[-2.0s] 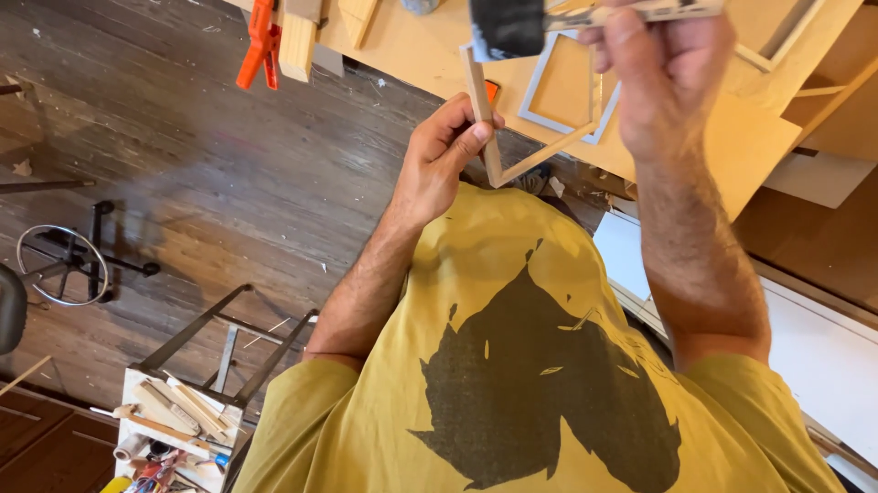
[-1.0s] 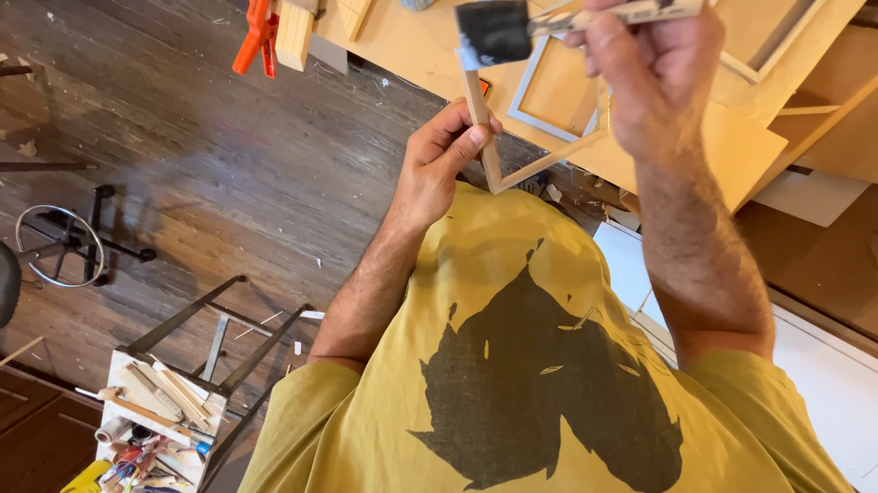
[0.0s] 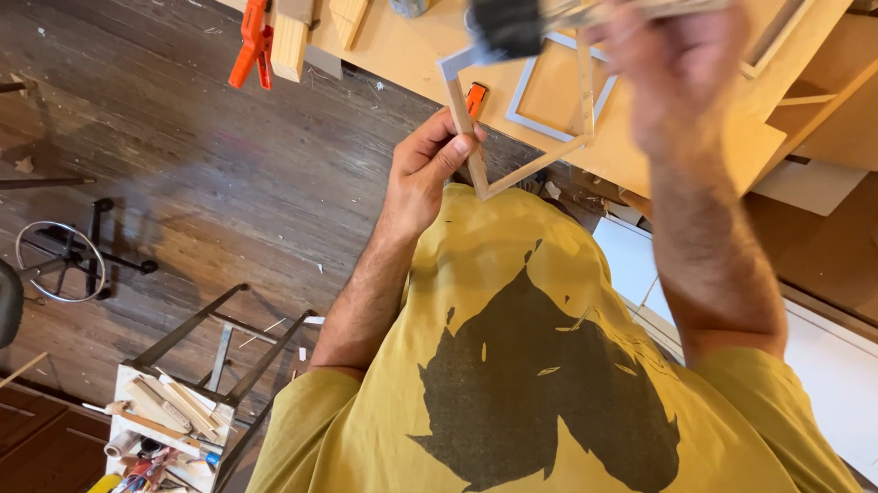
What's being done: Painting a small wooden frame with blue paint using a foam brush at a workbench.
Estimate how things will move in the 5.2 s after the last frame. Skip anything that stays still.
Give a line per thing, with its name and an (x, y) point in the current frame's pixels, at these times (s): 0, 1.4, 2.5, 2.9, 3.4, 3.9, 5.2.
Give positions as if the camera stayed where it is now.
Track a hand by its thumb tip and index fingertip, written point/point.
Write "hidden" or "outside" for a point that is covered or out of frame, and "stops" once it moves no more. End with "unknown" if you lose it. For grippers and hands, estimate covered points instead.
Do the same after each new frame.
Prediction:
square wooden frame, partly painted blue: (521, 99) (516, 99) (498, 92) (505, 94) (499, 94) (494, 90) (461, 88)
black foam brush with wooden handle: (576, 14) hidden (672, 116) (663, 15) (660, 85) (654, 105) (640, 122)
left hand: (467, 138)/(482, 136) (456, 140)/(472, 139) (433, 126)/(452, 128) (439, 133)/(458, 132) (437, 133)/(455, 132) (435, 130)/(454, 130) (399, 132)/(418, 129)

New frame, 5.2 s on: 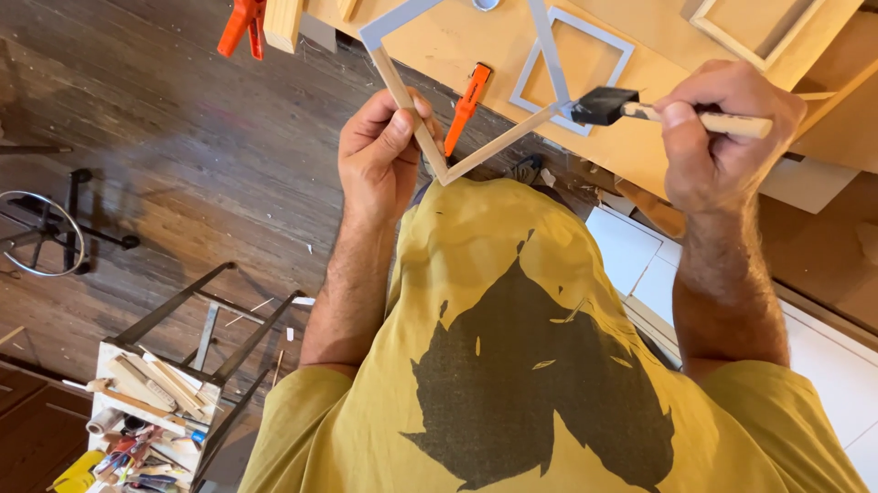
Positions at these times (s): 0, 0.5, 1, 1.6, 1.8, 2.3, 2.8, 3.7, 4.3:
square wooden frame, partly painted blue: (475, 68) (383, 53) (342, 70) (405, 8) (443, 7) (503, 28) (525, 40) stops
black foam brush with wooden handle: (658, 114) (611, 22) (514, 5) (574, 68) (569, 94) (609, 110) (663, 95) (578, 182) (619, 143)
left hand: (406, 113)/(427, 111) (361, 118)/(370, 102) (347, 145)/(327, 106) (388, 71)/(375, 48) (412, 60)/(405, 36) (464, 77)/(457, 52) (484, 91)/(478, 67) (481, 101)/(476, 80) (476, 104)/(470, 82)
right hand: (674, 95)/(667, 106) (623, 21)/(622, 21) (521, 13)/outside (594, 56)/(595, 54) (590, 73)/(589, 75) (643, 82)/(628, 88) (693, 78)/(679, 85) (571, 191)/(589, 187) (634, 140)/(638, 152)

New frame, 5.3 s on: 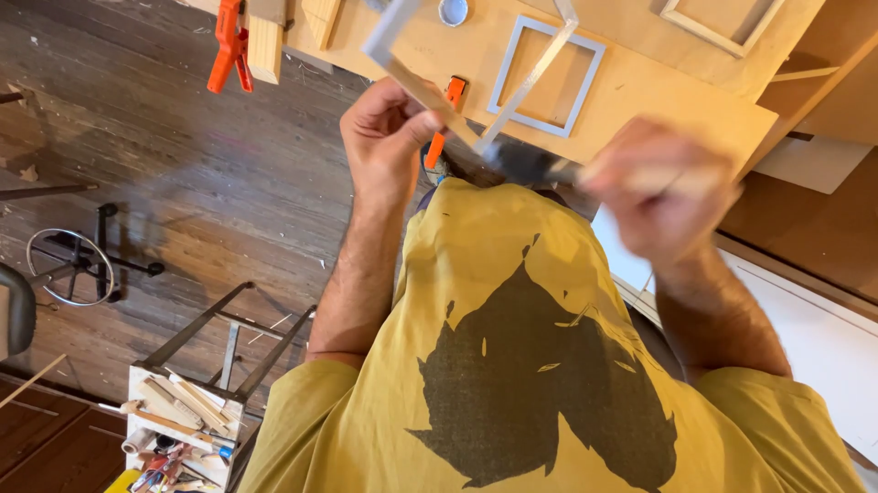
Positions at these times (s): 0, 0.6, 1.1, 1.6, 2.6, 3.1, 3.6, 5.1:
square wooden frame, partly painted blue: (475, 49) (519, 68) (535, 71) (537, 72) (499, 61) (530, 67) (562, 68) (554, 64)
black foam brush with wooden handle: (583, 175) (628, 73) (566, 111) (596, 86) (659, 94) (625, 45) (527, 100) (572, 65)
left hand: (446, 114)/(435, 90) (487, 147)/(475, 121) (496, 152)/(482, 133) (499, 151)/(486, 137) (472, 135)/(466, 119) (448, 116)/(462, 96) (471, 123)/(490, 107) (474, 127)/(492, 117)
right hand: (596, 171)/(591, 178) (630, 51)/(635, 55) (574, 94)/(577, 89) (600, 79)/(604, 74) (680, 103)/(681, 95) (632, 55)/(647, 49) (529, 109)/(546, 103) (558, 92)/(583, 98)

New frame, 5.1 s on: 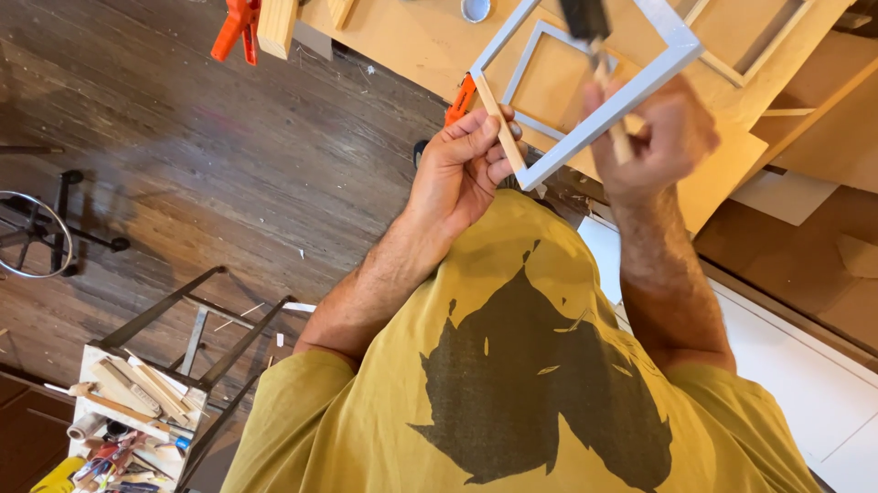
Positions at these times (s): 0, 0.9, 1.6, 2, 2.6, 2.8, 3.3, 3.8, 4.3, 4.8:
square wooden frame, partly painted blue: (582, 68) (484, 55) (505, 69) (509, 69) (521, 77) (519, 75) (513, 73) (518, 70) (523, 67) (513, 67)
black foam brush with wooden handle: (601, 71) (717, 62) (558, 64) (598, 73) (564, 52) (559, 78) (622, 36) (610, 2) outside hidden
left hand: (495, 122)/(512, 115) (479, 107)/(468, 95) (505, 122)/(496, 111) (507, 124)/(500, 110) (520, 141)/(506, 131) (518, 139)/(505, 130) (504, 126)/(499, 112) (497, 119)/(493, 100) (493, 124)/(487, 109) (464, 111)/(465, 95)
right hand: (585, 96)/(607, 105) (712, 81)/(737, 77) (545, 88)/(564, 99) (595, 80)/(617, 76) (552, 57)/(577, 60) (554, 80)/(574, 76) (630, 25)/(654, 28) outside outside unknown

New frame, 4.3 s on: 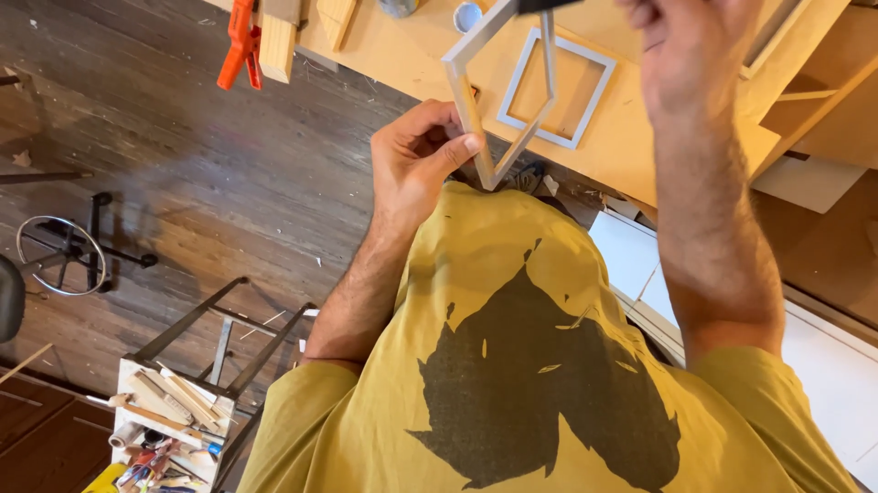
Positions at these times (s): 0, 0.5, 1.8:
square wooden frame, partly painted blue: (505, 79) (495, 80) (461, 84)
black foam brush with wooden handle: (576, 3) hidden (693, 76)
left hand: (479, 138)/(473, 123) (449, 127)/(450, 111) (432, 123)/(427, 105)

